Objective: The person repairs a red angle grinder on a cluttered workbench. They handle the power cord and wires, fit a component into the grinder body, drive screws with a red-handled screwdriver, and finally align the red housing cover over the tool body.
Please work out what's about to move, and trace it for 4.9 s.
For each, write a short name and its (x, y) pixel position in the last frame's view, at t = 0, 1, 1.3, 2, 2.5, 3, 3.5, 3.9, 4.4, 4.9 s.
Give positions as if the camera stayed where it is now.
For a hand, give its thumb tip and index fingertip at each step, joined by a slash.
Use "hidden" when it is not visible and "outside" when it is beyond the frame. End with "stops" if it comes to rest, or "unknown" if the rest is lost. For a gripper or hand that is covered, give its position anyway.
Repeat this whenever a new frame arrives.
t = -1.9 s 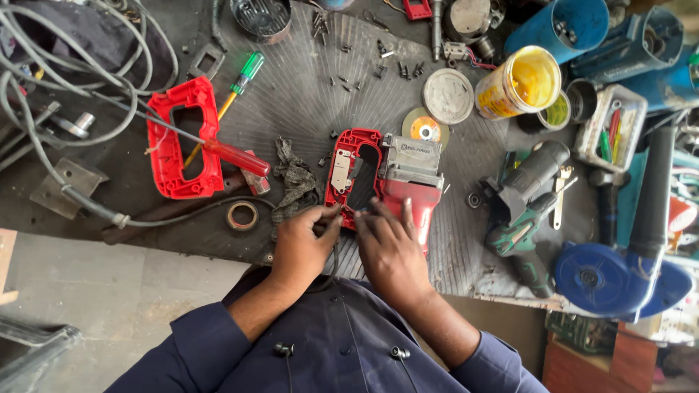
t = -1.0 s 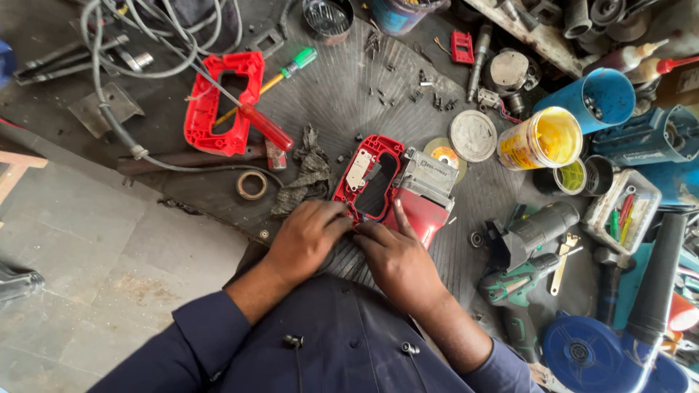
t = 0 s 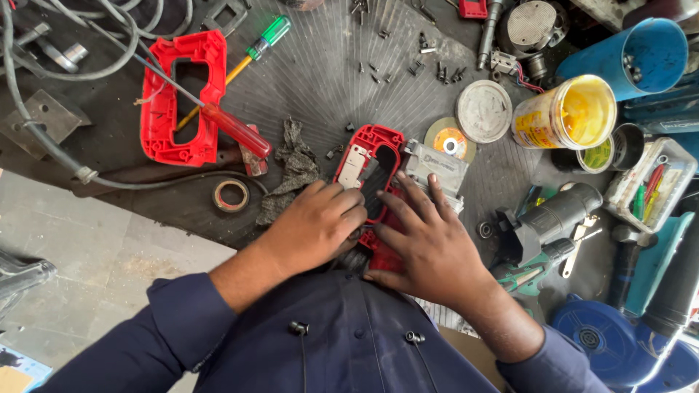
left hand: (351, 240)/(360, 217) (357, 226)/(363, 217) (356, 226)/(362, 218) (339, 237)/(361, 219) (339, 224)/(353, 198) (344, 251)/(326, 204) (337, 240)/(332, 206) (341, 242)/(346, 210) (326, 284)/(339, 239) (335, 271)/(339, 226)
right hand: (368, 276)/(379, 226) (383, 269)/(381, 218) (380, 280)/(378, 226) (367, 269)/(376, 221) (369, 245)/(360, 224) (359, 245)/(353, 223) (365, 221)/(359, 214) (360, 235)/(360, 224) (361, 234)/(353, 210) (352, 223)/(348, 209)

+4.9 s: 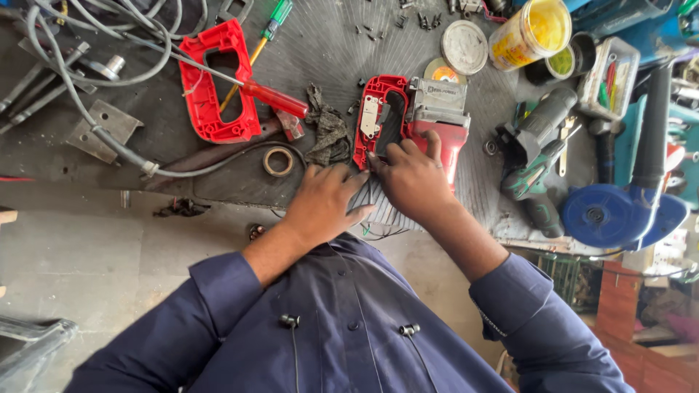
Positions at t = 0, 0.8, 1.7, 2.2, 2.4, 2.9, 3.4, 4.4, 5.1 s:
red angle grinder: (415, 128) (415, 123) (408, 123) (412, 119) (408, 121) (409, 117) (408, 115) (417, 128) (419, 135)
grey power cord: (235, 156) (270, 134) (274, 123) (260, 130) (259, 130) (243, 144) (237, 149) (370, 191) (370, 191)
small black cord clamp: hidden hidden (340, 118) (343, 157) (344, 174) hidden hidden hidden hidden
left hand: (377, 207)/(371, 169) (386, 116)/(349, 105) (370, 116)/(352, 122) (373, 125)/(359, 107) (361, 174)/(346, 165) (357, 187)/(356, 172) (362, 197)/(355, 190) (398, 43)/(394, 44) (418, 22)/(411, 19)
right hand: (378, 167)/(370, 158) (384, 184)/(370, 164) (383, 180)/(367, 162) (381, 181)/(370, 166) (379, 180)/(364, 160) (379, 178)/(366, 157) (374, 168)/(368, 160) (374, 172)/(367, 158) (399, 192)/(404, 161)

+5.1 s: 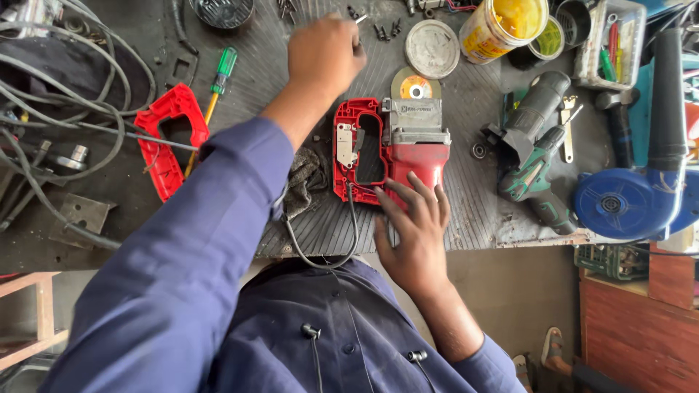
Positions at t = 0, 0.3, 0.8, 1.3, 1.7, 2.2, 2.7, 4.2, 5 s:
grey power cord: (311, 263) (311, 263) (311, 263) (311, 263) (326, 252) (334, 250) (336, 252) (339, 221) (341, 231)
small black cord clamp: hidden hidden (350, 234) (350, 220) (343, 206) (346, 213) stops
left hand: (370, 39)/(362, 37) (355, 219)/(350, 211) (342, 249)/(343, 227) (343, 226)/(342, 213) (340, 206)/(341, 199) (340, 211)/(339, 204) (338, 218)/(335, 211) stops
right hand: (381, 220)/(380, 188) (384, 233)/(385, 203) (359, 242)/(357, 228) (359, 229)/(361, 217) (354, 245)/(362, 246) (348, 238)/(355, 257) (348, 243)/(353, 260) (356, 223)/(362, 213) (358, 223)/(362, 212)

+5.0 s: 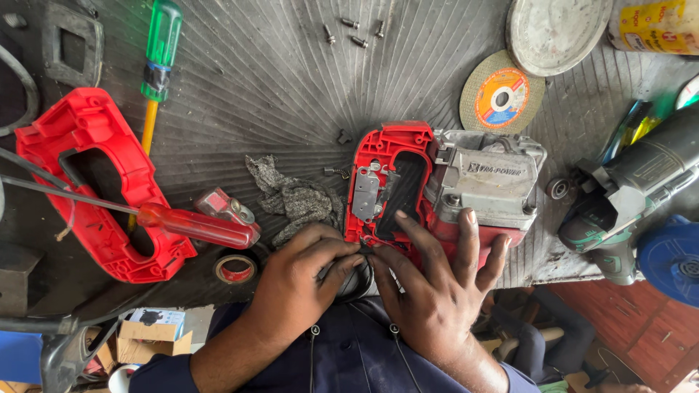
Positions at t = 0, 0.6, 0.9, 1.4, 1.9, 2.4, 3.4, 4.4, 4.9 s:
red angle grinder: (442, 196) (442, 194) (443, 196) (437, 186) (438, 185) (436, 164) (431, 163) stops
grey power cord: (355, 295) (357, 295) (357, 297) (340, 315) (330, 344) (341, 356) stops
red-handled screwdriver: (166, 218) (166, 218) (166, 218) (166, 218) (166, 218) (166, 218) outside outside outside
small black cord clamp: (366, 251) (363, 250) (364, 247) (366, 241) (368, 232) hidden hidden hidden hidden
left hand: (358, 264)/(354, 245) (352, 263)/(352, 248) (351, 262)/(355, 245) (356, 252)/(353, 239) (361, 245)/(367, 231) (312, 247)/(336, 229) outside outside outside
right hand: (376, 262)/(383, 248) (374, 262)/(380, 248) (374, 261)/(381, 247) (372, 252)/(379, 238) (373, 239)/(382, 225) (370, 219)/(380, 213) (364, 223)/(375, 215) stops

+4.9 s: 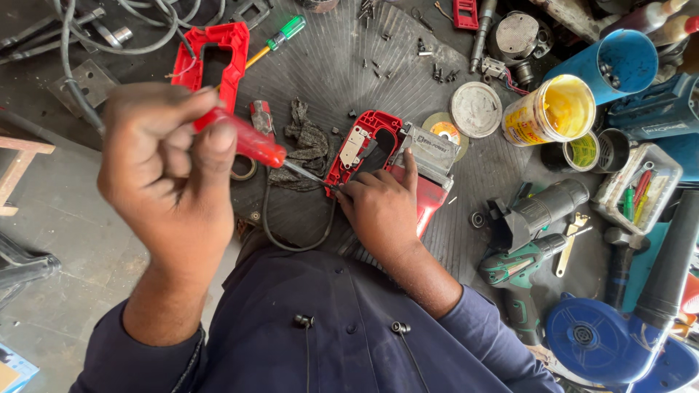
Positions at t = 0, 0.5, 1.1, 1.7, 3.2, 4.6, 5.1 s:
red-handled screwdriver: (253, 144) (244, 128) (265, 147) (257, 192) (307, 151) (322, 139) (285, 150)
left hand: (234, 132)/(205, 104) (250, 122)/(263, 108) (227, 161)/(251, 152) (237, 185)/(242, 162) (218, 196)/(218, 237) (220, 125)/(235, 165) (197, 169)/(211, 194)
right hand: (341, 196)/(351, 196) (343, 198)/(352, 197) (343, 196)/(351, 197) (344, 201)/(352, 200) (350, 201)/(346, 190) (345, 206)/(353, 203) (345, 209)/(351, 206)

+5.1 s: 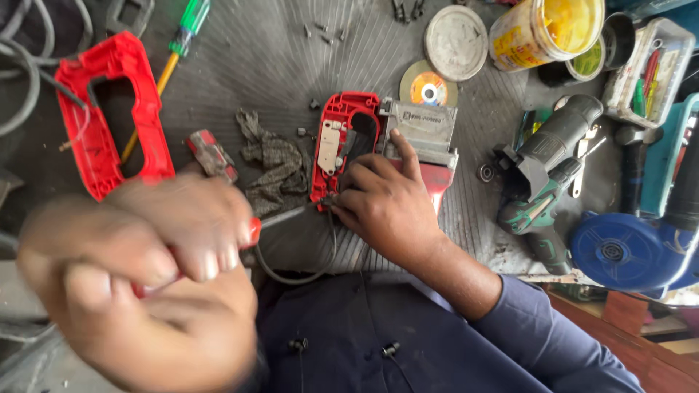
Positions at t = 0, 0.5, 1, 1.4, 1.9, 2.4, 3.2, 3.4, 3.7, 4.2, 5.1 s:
red angle grinder: (388, 151) (387, 151) (388, 152) (388, 154) (388, 148) (387, 148) (386, 148) (387, 144) (392, 139) (390, 137) (387, 136)
red-handled screwdriver: (251, 230) (245, 254) (286, 228) (265, 235) (166, 206) (210, 226) (250, 247) (280, 247) (297, 281) (265, 281) (391, 368)
left hand: (141, 388)/(181, 362) (87, 313)/(164, 324) (187, 369)/(211, 336) (193, 329)/(176, 309) (185, 219)/(43, 186) (246, 225)/(77, 190) (278, 243)/(204, 220) (326, 264)/(309, 188) (319, 343)/(328, 218) (219, 257)/(298, 239) (436, 354)/(408, 308)
right hand: (339, 213)/(345, 207) (338, 212)/(345, 205) (339, 215)/(345, 207) (339, 215)/(345, 209) (334, 214)/(341, 203) (336, 212)/(339, 202) (339, 207)/(341, 198) (339, 206)/(341, 196) (336, 195)/(341, 177) (337, 204)/(336, 193) (343, 209)/(334, 185)

